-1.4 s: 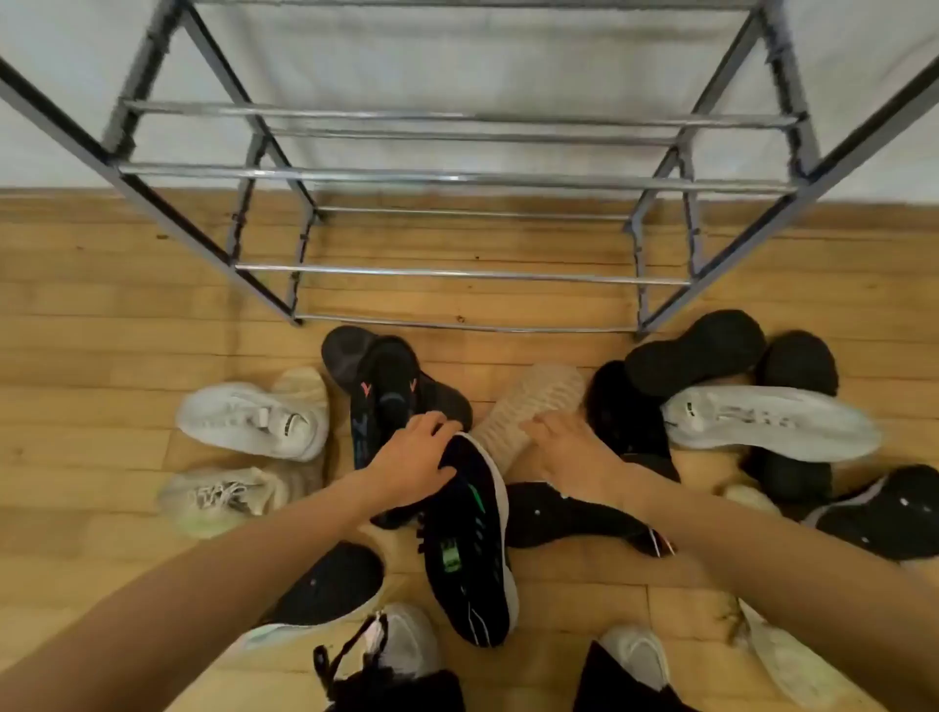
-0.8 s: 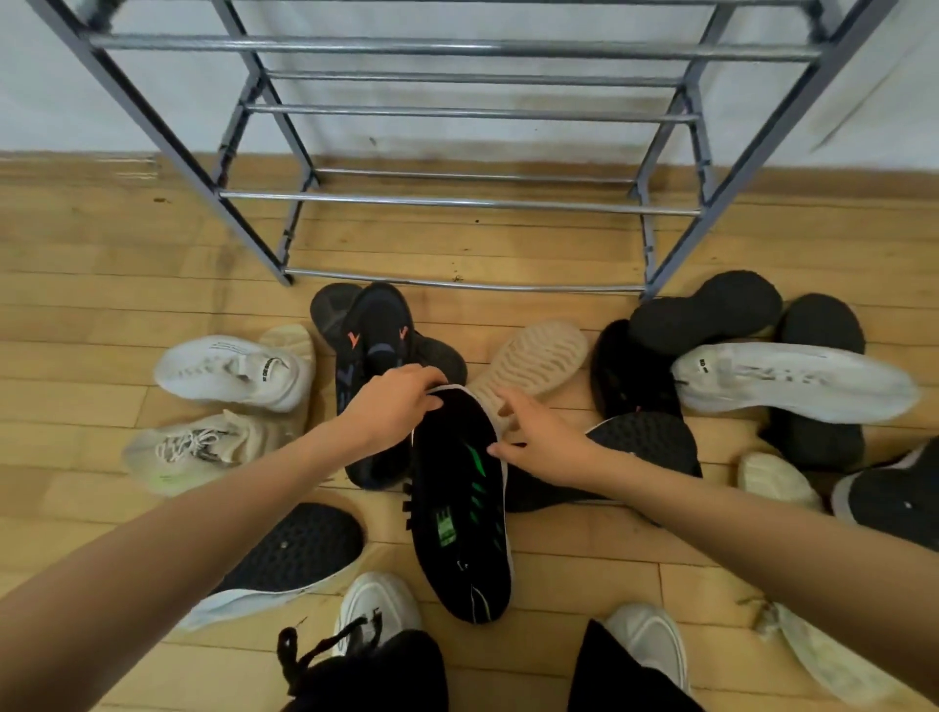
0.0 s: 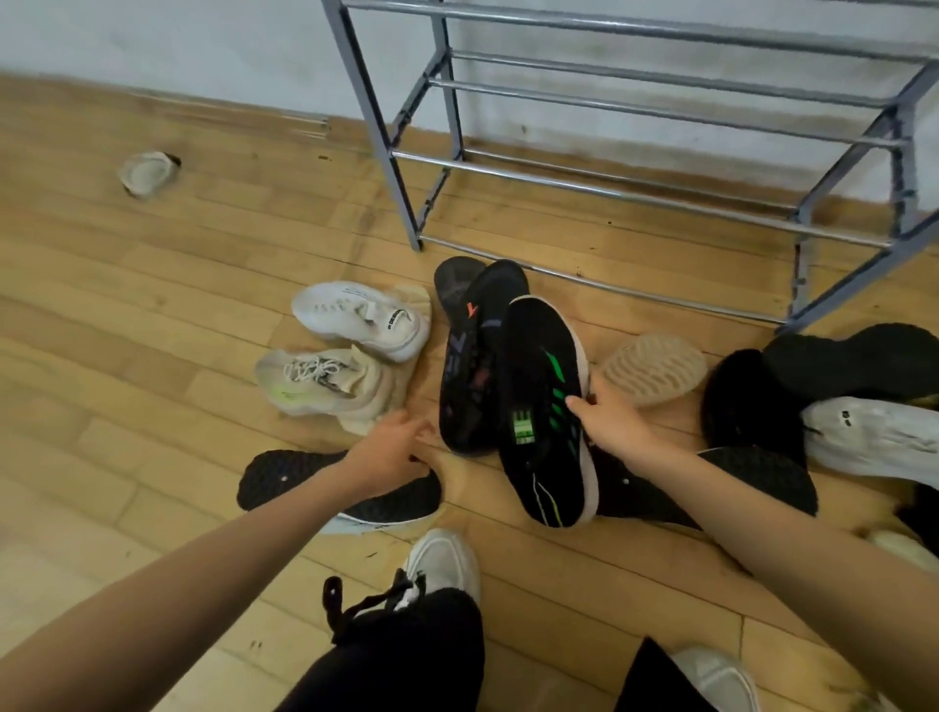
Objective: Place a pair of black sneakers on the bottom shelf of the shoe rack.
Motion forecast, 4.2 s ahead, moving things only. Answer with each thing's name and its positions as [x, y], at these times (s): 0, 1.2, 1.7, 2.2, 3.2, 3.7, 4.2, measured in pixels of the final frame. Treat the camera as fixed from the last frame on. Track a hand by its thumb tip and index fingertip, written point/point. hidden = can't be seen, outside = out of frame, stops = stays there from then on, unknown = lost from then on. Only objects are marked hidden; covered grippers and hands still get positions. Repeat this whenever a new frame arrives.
black sneaker with green accents: [546, 411] [548, 412] [557, 458] stops
white sneaker with black label: [361, 319] [353, 315] [451, 300] [515, 333] [506, 316] stops
beige sneaker with lime stripe: [326, 382] [326, 382] [326, 382] [321, 380] [487, 298] [617, 333] [569, 307]
left hand: [429, 462]/[436, 423] [403, 337]/[398, 310] [465, 367]/[473, 349] [386, 372]/[347, 351] [496, 381]/[463, 350] [596, 370]/[578, 333] [479, 326]/[480, 333]
right hand: [565, 391]/[566, 361] [548, 438]/[565, 390] [511, 313]/[502, 316] [546, 363]/[556, 349] [537, 345]/[532, 318] [642, 365]/[622, 357] [576, 365]/[593, 300]

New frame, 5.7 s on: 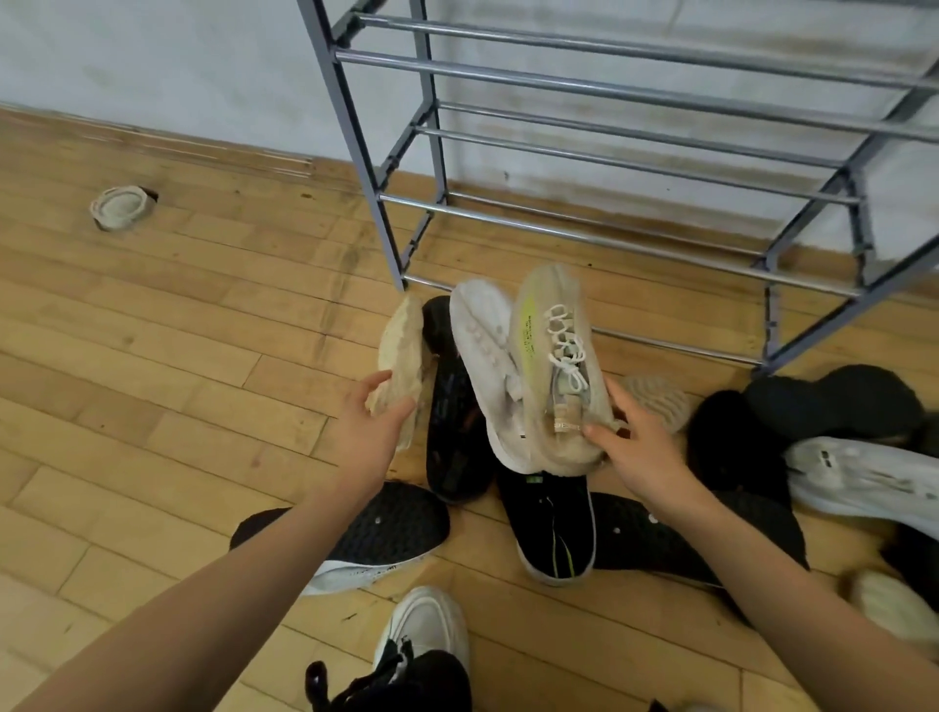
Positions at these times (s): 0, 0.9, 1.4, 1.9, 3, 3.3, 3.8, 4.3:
beige sneaker with lime stripe: [559, 370] [493, 394] [523, 373] [526, 329] stops
beige sneaker with lime stripe: [653, 405] [653, 405] [653, 405] hidden [643, 398] [734, 424] [725, 494] [735, 498]
chunky beige sneaker with lettered tongue: [401, 367] [416, 328] [451, 324] [581, 356] [558, 374] [578, 386] [629, 441] [638, 438]
left hand: [414, 393]/[395, 368] [430, 406]/[423, 368] [451, 407]/[451, 370] [554, 402]/[564, 364] [546, 417]/[523, 379] [564, 436]/[549, 399] [622, 474]/[605, 444] [635, 472]/[614, 444]
right hand: [581, 423]/[583, 365] [517, 432]/[511, 379] [532, 426]/[541, 389] [594, 385]/[615, 338] [639, 386]/[650, 377] [708, 367]/[727, 362] [746, 466]/[743, 457] [764, 494]/[763, 497]

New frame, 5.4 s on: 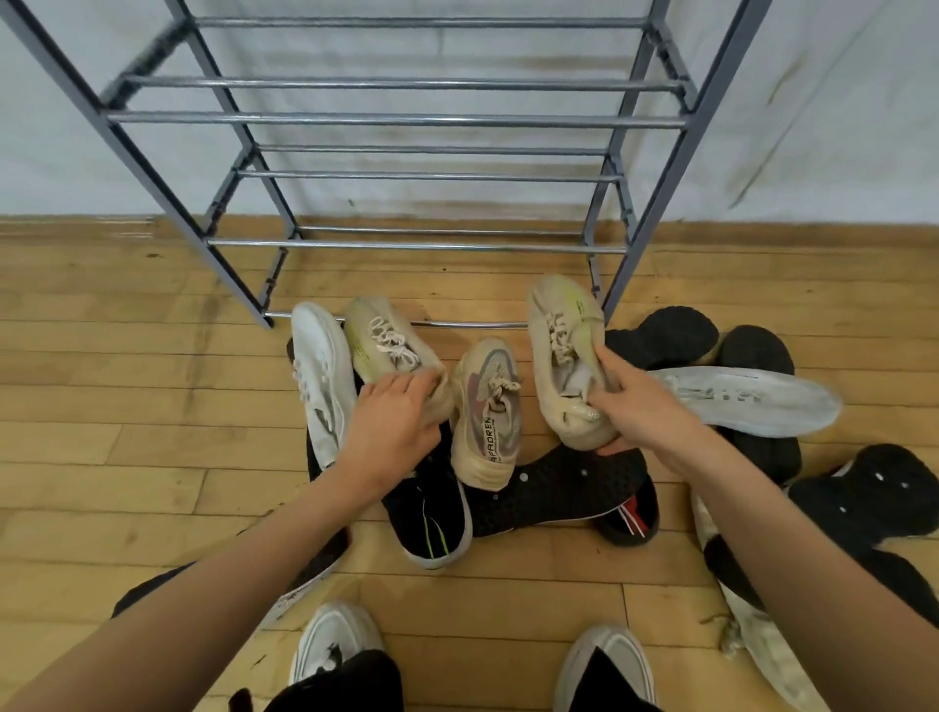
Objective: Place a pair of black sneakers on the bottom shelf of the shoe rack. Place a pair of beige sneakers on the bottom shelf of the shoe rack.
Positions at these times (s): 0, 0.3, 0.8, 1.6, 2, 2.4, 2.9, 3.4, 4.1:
white sneaker with black label: [323, 382] [323, 382] [323, 382] [323, 382] [323, 382] [323, 382] [336, 388] [419, 378] [417, 392]
beige sneaker with lime stripe: [393, 352] [413, 288] [319, 228] [309, 264] stops
beige sneaker with lime stripe: [571, 361] [507, 329] [399, 256] [368, 267] stops
left hand: [432, 424]/[437, 374] [414, 352]/[434, 304] [308, 291]/[324, 255] [298, 317]/[309, 292] [300, 318]/[309, 289] [295, 318]/[309, 280] [351, 393]/[320, 380] [393, 405]/[394, 375] [310, 499]/[305, 470]
right hand: [587, 388]/[591, 335] [519, 350]/[523, 329] [405, 278]/[409, 265] [366, 297]/[374, 287] [369, 290]/[376, 276] [368, 283]/[372, 285] [433, 363]/[444, 352] [484, 406]/[495, 402] [440, 414]/[445, 378]

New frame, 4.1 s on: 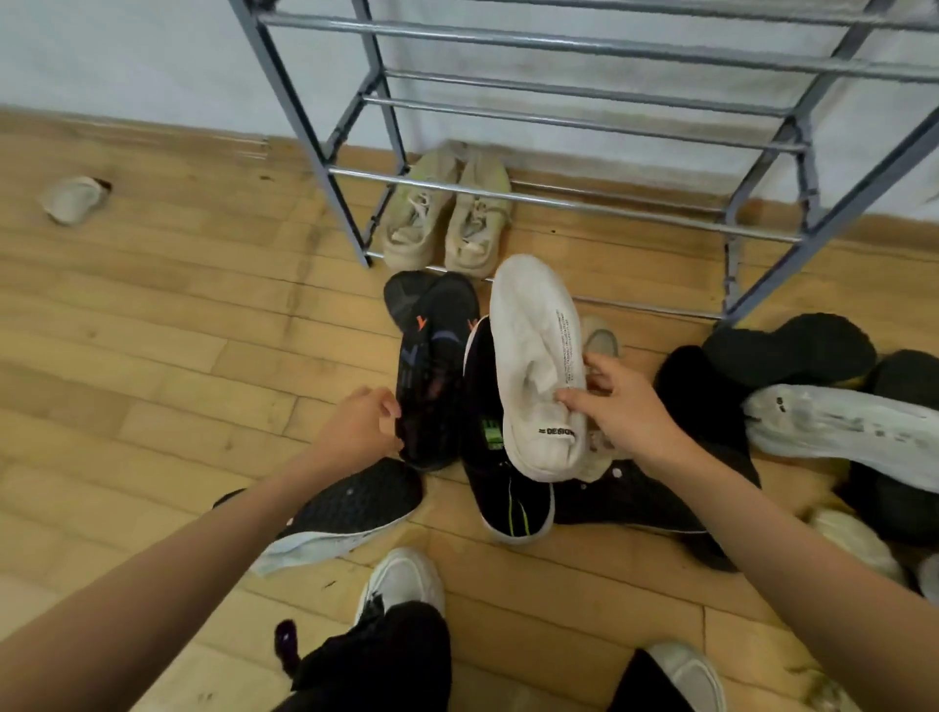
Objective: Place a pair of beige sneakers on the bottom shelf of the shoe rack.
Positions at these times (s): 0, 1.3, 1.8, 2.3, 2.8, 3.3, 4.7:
white sneaker with black label: [538, 367] [502, 376] [499, 375] [483, 372] [512, 340] [686, 364] [750, 429]
white sneaker with black label: [847, 432] [847, 432] [847, 432] [847, 432] [847, 432] [847, 432] [670, 353]
white sneaker with green logo and black sole: [326, 514] [357, 409] [363, 409] [352, 412] [344, 394] stops
left hand: [397, 448]/[394, 419] [319, 370]/[337, 379] [384, 412]/[377, 394] [330, 420]/[324, 401] [504, 399]/[489, 364] [639, 384]/[654, 382] [677, 390]/[674, 372]
right hand: [547, 392]/[555, 353] [517, 402]/[533, 361] [522, 400]/[522, 368] [516, 402]/[523, 355] [537, 383]/[551, 337] [693, 410]/[706, 380] [759, 388]/[740, 391]

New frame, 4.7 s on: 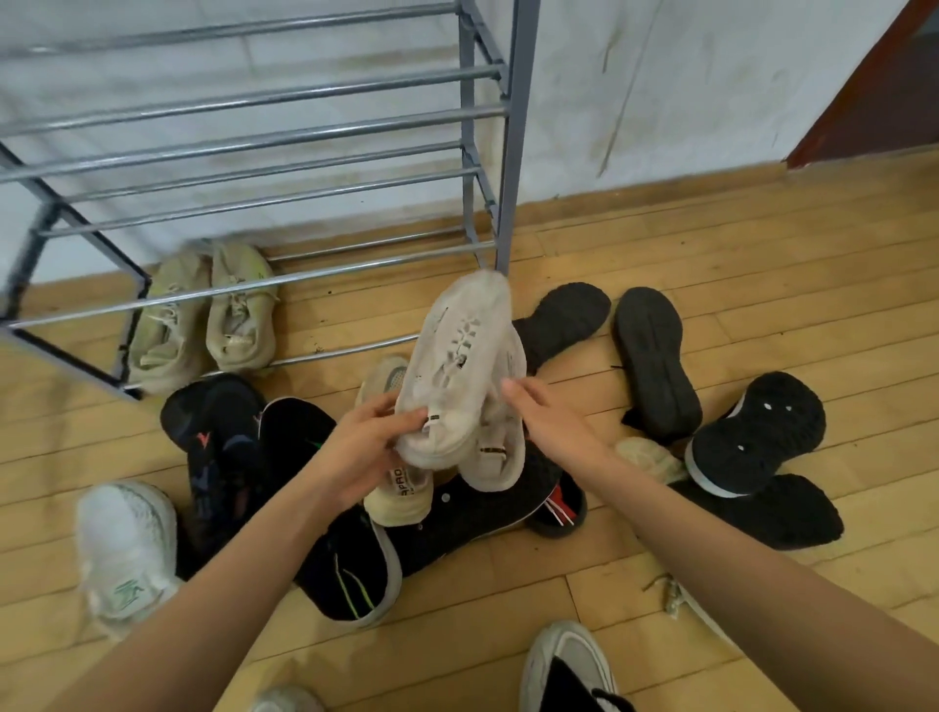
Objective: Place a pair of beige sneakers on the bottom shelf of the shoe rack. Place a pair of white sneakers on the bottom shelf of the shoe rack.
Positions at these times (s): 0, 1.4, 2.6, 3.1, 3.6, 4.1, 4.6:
white sneaker with black label: [499, 418] [423, 279] [439, 275] [436, 267] stops
chunky beige sneaker with lettered tongue: [393, 448] [393, 448] [393, 448] [390, 441] [404, 434] [526, 409] [535, 419]
chunky beige sneaker with lettered tongue: [656, 467] [656, 467] [656, 467] [656, 467] [656, 467] [656, 467] [699, 569]
white sneaker with black label: [455, 367] [342, 285] [370, 281] stops
left hand: [430, 412]/[435, 393] [349, 331]/[349, 316] [365, 327]/[367, 316] [386, 455]/[380, 430] [399, 488]/[383, 453] [508, 469]/[493, 424] [517, 467]/[505, 434]
right hand: [499, 379]/[500, 383] [434, 319]/[436, 311] [448, 315]/[463, 298] [408, 423]/[417, 429] [425, 465]/[419, 452] [582, 437]/[600, 429] [629, 469]/[638, 441]

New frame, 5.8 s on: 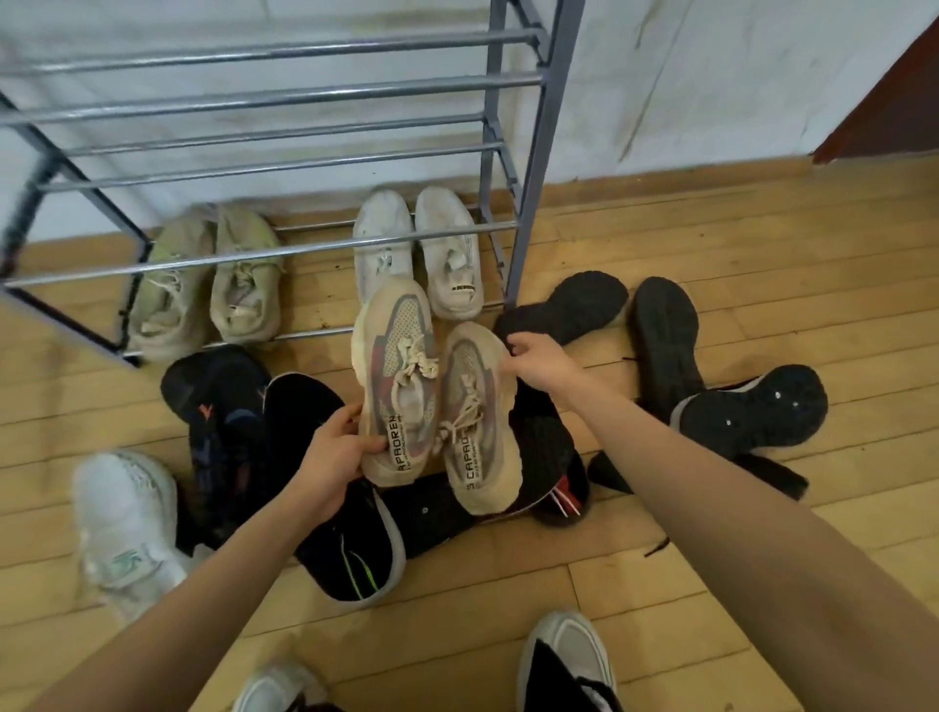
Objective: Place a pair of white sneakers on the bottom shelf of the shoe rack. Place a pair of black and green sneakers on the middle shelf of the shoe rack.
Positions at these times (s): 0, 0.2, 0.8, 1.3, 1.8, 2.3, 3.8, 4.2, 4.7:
chunky beige sneaker with lettered tongue: [396, 380] [416, 403] [396, 399] [295, 305] [130, 214] [90, 204] [79, 205] stops
chunky beige sneaker with lettered tongue: [480, 418] [479, 422] [479, 418] [396, 306] [234, 183] [168, 195] [177, 190] stops
white sneaker with green logo and black sole: [132, 536] [132, 536] [132, 536] [132, 536] [132, 536] [132, 536] [169, 537] [177, 465] [400, 400]
left hand: [385, 439]/[378, 408] [400, 457]/[392, 423] [378, 465]/[370, 421] [295, 392]/[289, 343] [98, 258]/[117, 240] [44, 237]/[73, 228] [157, 585]/[156, 592] [124, 530]/[141, 531] [362, 430]/[371, 431]
right hand: [490, 369]/[509, 345] [476, 434]/[505, 423] [494, 461]/[507, 438] [428, 356]/[444, 330] [264, 223]/[272, 223] [189, 220]/[197, 220] [301, 452]/[308, 377] [302, 449]/[313, 404] [412, 423]/[439, 380]

